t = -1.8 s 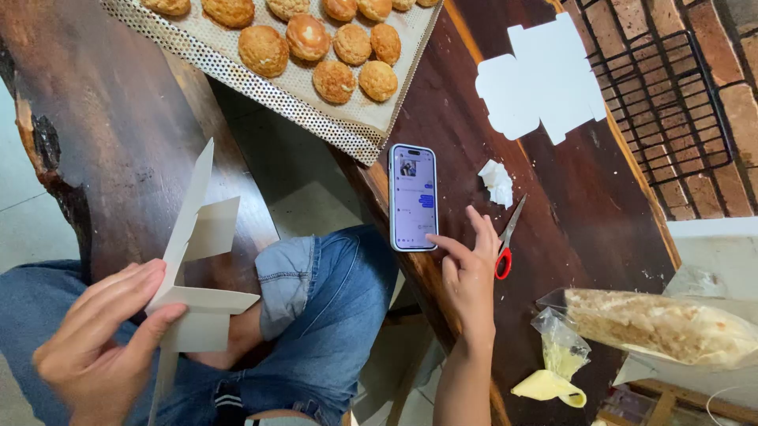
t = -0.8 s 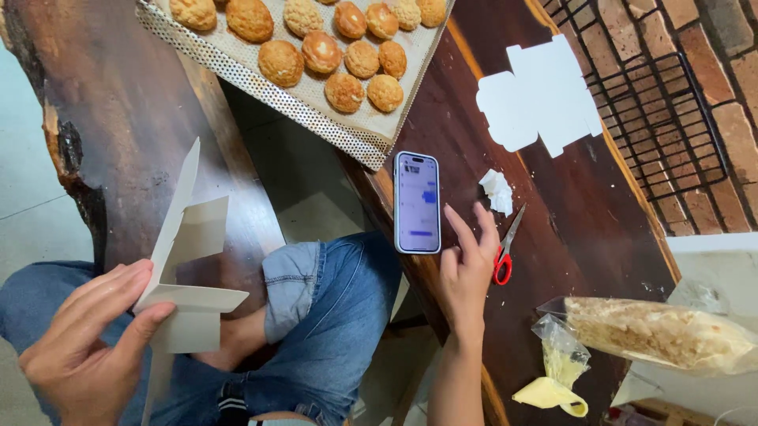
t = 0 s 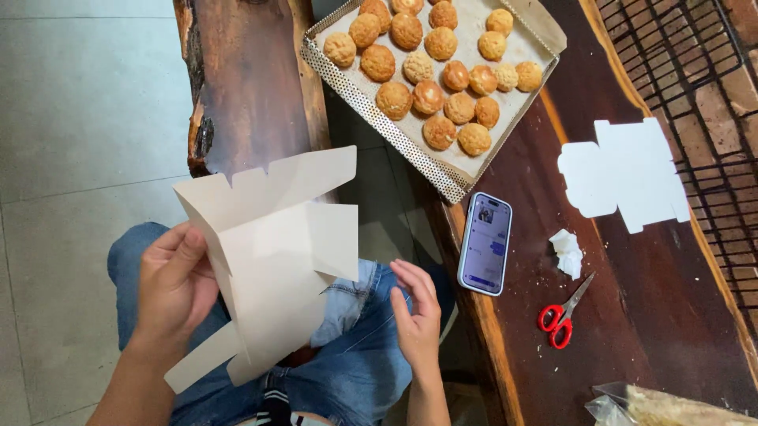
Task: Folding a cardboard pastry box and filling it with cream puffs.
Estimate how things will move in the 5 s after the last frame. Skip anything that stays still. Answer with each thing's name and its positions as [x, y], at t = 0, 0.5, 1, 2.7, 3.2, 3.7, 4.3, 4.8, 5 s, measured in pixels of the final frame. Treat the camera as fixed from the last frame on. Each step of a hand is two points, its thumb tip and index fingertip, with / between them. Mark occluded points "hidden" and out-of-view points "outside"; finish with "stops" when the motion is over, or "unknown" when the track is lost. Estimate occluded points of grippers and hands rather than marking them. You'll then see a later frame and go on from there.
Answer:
large white cardboard pastry box: [267, 263] [285, 242] [259, 229] hidden hidden [76, 341] outside hidden hidden
left hand: [192, 235]/[210, 224] [199, 172]/[232, 163] [162, 173]/[187, 157] unknown
right hand: [394, 289]/[393, 268] [405, 270]/[401, 253] [402, 279]/[396, 262] [499, 305]/[491, 290] [495, 306]/[490, 288] [508, 316]/[512, 294] [241, 310]/[237, 272] outside unknown

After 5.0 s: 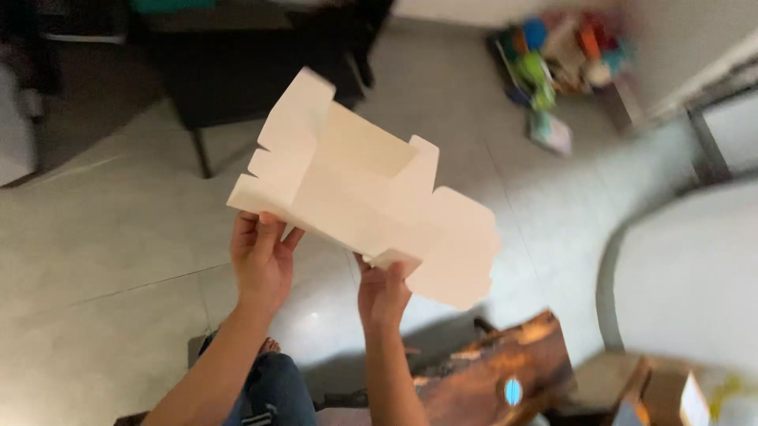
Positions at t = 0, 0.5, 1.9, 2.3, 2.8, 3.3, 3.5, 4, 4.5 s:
large white cardboard pastry box: [361, 201] [127, 218] hidden hidden hidden hidden hidden hidden hidden
left hand: [259, 216]/[265, 211] [170, 322]/[117, 271] unknown
right hand: [395, 261]/[396, 235] [140, 297]/[151, 247] unknown

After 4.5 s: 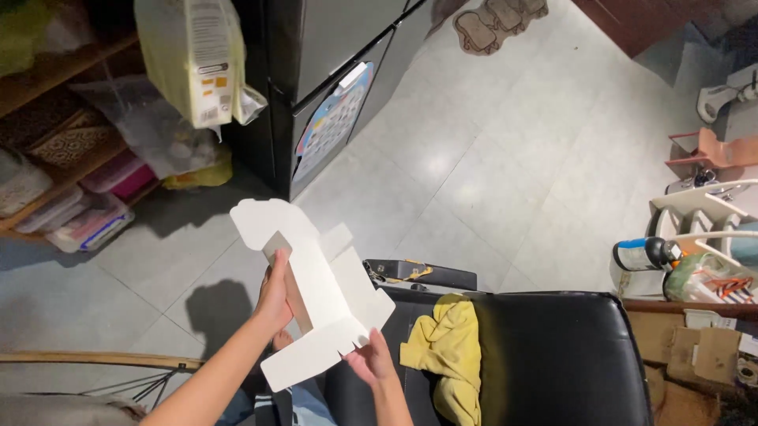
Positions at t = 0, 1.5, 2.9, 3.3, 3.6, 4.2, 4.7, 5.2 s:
large white cardboard pastry box: [314, 290] [479, 175] [453, 136] [454, 130] [459, 123] [497, 107] [519, 87] [526, 59]
round yellow cake on a white board: hidden hidden hidden hidden hidden hidden [394, 44] [431, 75]
dark refrigerator door: [388, 73] [390, 53] [471, 47] [471, 47] [471, 47] [471, 47] [471, 47] [462, 53]
left hand: [277, 254]/[289, 255] [395, 26]/[392, 20] [353, 15]/[346, 11] [353, 23]/[346, 21] [355, 28]/[350, 26] [363, 25]/[361, 23] [382, 55]/[382, 52] [415, 79]/[413, 76]
right hand: [378, 327]/[351, 311] [511, 189]/[504, 194] [466, 141]/[466, 147] [469, 134]/[468, 140] [475, 127]/[474, 133] [513, 110]/[515, 114] [533, 83]/[534, 85] [523, 59]/[519, 59]

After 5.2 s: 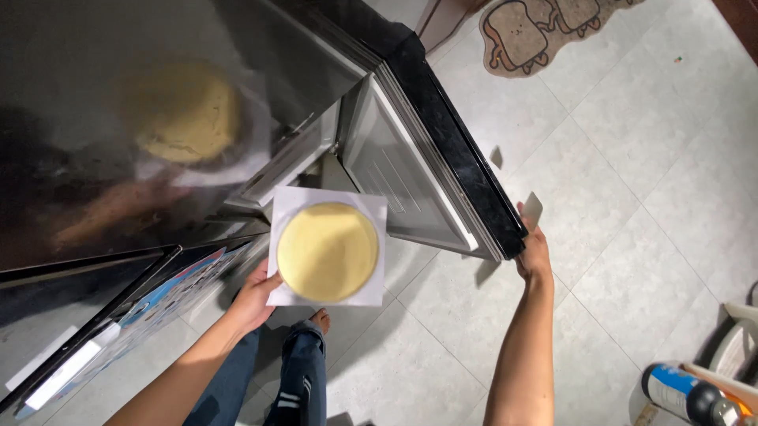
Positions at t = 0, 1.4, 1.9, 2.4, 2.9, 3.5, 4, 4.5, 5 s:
large white cardboard pastry box: [531, 213] outside outside outside outside outside outside outside outside
round yellow cake on a white board: [328, 251] outside outside outside outside outside outside outside hidden
dark refrigerator door: [424, 166] [307, 169] [307, 169] [307, 169] hidden hidden hidden hidden hidden
left hand: [283, 274]/[290, 256] outside outside outside outside outside outside outside outside
right hand: [525, 216]/[520, 205] outside/[417, 425] outside outside outside outside outside outside outside

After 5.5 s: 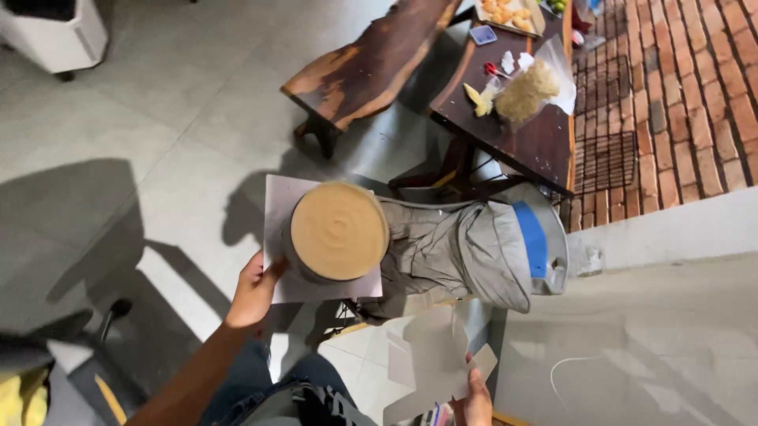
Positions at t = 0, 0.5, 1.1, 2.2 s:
large white cardboard pastry box: [436, 361] [433, 299] [432, 224] hidden
round yellow cake on a white board: [335, 233] [368, 152] [367, 69] [521, 147]
left hand: [282, 261]/[288, 246] [324, 156]/[331, 157] [326, 59]/[331, 65] [499, 127]/[500, 135]
right hand: [476, 371]/[466, 355] [470, 301]/[460, 296] [466, 231]/[462, 232] unknown

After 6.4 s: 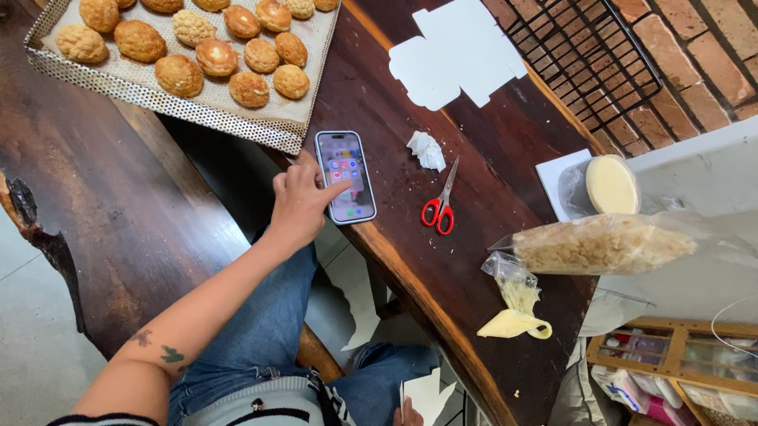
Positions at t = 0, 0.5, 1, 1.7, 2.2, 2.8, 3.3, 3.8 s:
large white cardboard pastry box: hidden hidden outside [344, 283] [289, 260] [159, 238] [144, 257] [188, 276]
left hand: [318, 198]/[348, 184] [278, 271]/[272, 256] [264, 323]/[259, 320] [281, 354]/[300, 299] [252, 300]/[286, 267] [178, 293]/[175, 247] [113, 315]/[140, 256] [162, 304]/[160, 260]

